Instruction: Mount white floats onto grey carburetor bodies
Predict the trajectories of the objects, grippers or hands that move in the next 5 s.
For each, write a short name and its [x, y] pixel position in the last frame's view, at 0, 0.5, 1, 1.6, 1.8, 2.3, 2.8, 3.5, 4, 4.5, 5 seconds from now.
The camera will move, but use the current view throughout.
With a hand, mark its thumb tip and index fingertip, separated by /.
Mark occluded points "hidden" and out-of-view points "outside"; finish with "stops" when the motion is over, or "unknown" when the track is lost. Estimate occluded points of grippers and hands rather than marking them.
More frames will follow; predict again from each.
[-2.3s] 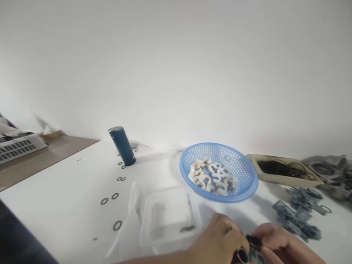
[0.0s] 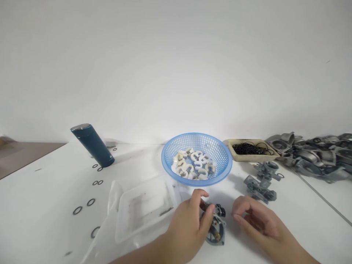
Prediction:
grey carburetor body: [215, 224] [216, 223] [222, 226] [225, 226] [224, 226] [226, 224] [225, 224] [233, 231] [230, 230] [231, 229] [230, 235]
left hand: [211, 206]/[209, 199] [213, 202]/[211, 211] [218, 210]/[212, 216] [222, 219]/[210, 225] [221, 220]/[210, 226] [221, 229]/[217, 226] [218, 225]/[213, 225] [236, 252]/[233, 229] outside/[228, 221] [229, 251]/[232, 218] [228, 226]/[229, 224]
right hand: [235, 210]/[236, 222] [234, 212]/[237, 224] [237, 217]/[241, 231] [239, 222]/[236, 227] [240, 219]/[238, 227] [235, 213]/[239, 225] [240, 208]/[242, 219] [242, 205]/[241, 216] [241, 207]/[240, 215] [243, 204]/[241, 216] [238, 203]/[242, 217]

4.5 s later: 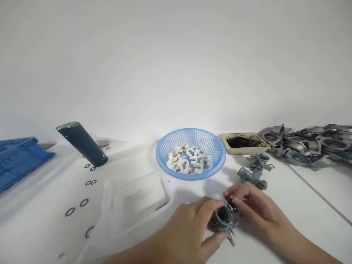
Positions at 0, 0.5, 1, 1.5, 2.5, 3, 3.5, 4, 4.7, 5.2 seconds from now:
grey carburetor body: [224, 219] [224, 225] [220, 220] [222, 217] [228, 231] [228, 231] [228, 231] [228, 230] stops
left hand: [223, 240]/[225, 209] [222, 216]/[223, 215] [218, 209]/[221, 210] [219, 214]/[218, 203] [218, 216]/[227, 214] [218, 217]/[227, 215] [218, 217]/[226, 214] [217, 218]/[228, 212] [213, 221]/[220, 214] [212, 219]/[219, 215]
right hand: [236, 195]/[235, 206] [231, 195]/[236, 208] [232, 201]/[243, 212] [236, 195]/[242, 207] [229, 209]/[234, 223] [231, 210]/[235, 223] [229, 209]/[234, 223] [228, 209]/[233, 221] [227, 207]/[231, 219] [229, 206]/[226, 211]

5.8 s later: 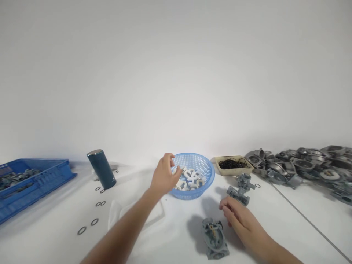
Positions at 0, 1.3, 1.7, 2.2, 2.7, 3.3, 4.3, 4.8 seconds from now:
white horseshoe-shaped float: hidden [181, 174] [188, 210] [200, 225] [212, 233] [212, 237] [207, 240] [213, 235]
left hand: [179, 169]/[176, 162] [192, 168]/[187, 173] [185, 194]/[189, 203] [200, 217]/[202, 218] [207, 231]/[204, 232] [207, 223]/[197, 231] [195, 246]/[200, 253] unknown
right hand: [224, 204]/[222, 213] [225, 206]/[223, 214] [226, 208]/[223, 213] [221, 220]/[215, 215] [222, 229]/[218, 223] [220, 247]/[215, 221] unknown

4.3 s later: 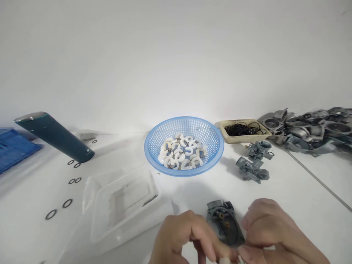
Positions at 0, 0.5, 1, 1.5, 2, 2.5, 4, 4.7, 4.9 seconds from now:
grey carburetor body: [224, 222] [224, 222] [224, 222] [224, 225] [227, 224] [227, 224] [225, 231] [225, 232] [227, 230]
white horseshoe-shaped float: [224, 261] [233, 248] [240, 237] [242, 217] [229, 232] [229, 231] [227, 239] [228, 243] [230, 239]

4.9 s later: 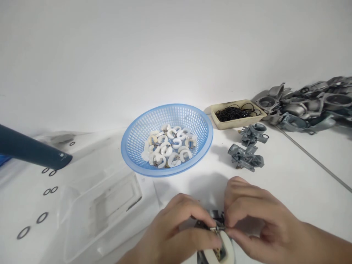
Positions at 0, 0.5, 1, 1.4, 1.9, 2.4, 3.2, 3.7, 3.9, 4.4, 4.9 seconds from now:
grey carburetor body: [215, 237] [215, 240] [216, 244] [216, 245] [217, 246] [217, 248] [218, 249] [217, 250] [217, 246] stops
left hand: outside/[219, 248] outside/[219, 236] [213, 259]/[216, 223] outside/[216, 226] outside/[215, 234] outside/[218, 232] outside/[220, 244] outside/[224, 240] outside/[220, 223] outside/[223, 243] outside/[218, 242]
right hand: [227, 227]/[231, 232] [230, 229]/[234, 236] [233, 230]/[240, 242] [232, 229]/[239, 242] [229, 229]/[237, 242] [228, 236]/[233, 238] [228, 234]/[241, 241] [233, 233]/[243, 249] [232, 229]/[242, 244] [229, 227]/[236, 237] [228, 226]/[236, 234]

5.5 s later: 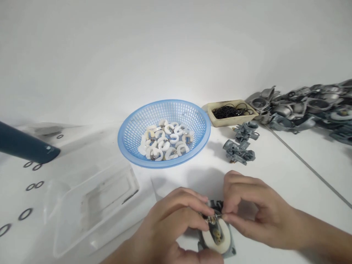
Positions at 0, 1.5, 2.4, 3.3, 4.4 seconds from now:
left hand: [227, 258]/[213, 233] outside/[209, 233] [210, 223]/[214, 217] [210, 219]/[215, 215] [207, 215]/[213, 212]
right hand: [225, 215]/[234, 221] [222, 216]/[221, 214] [224, 218]/[221, 218] [221, 216]/[223, 216] [218, 206]/[230, 214]

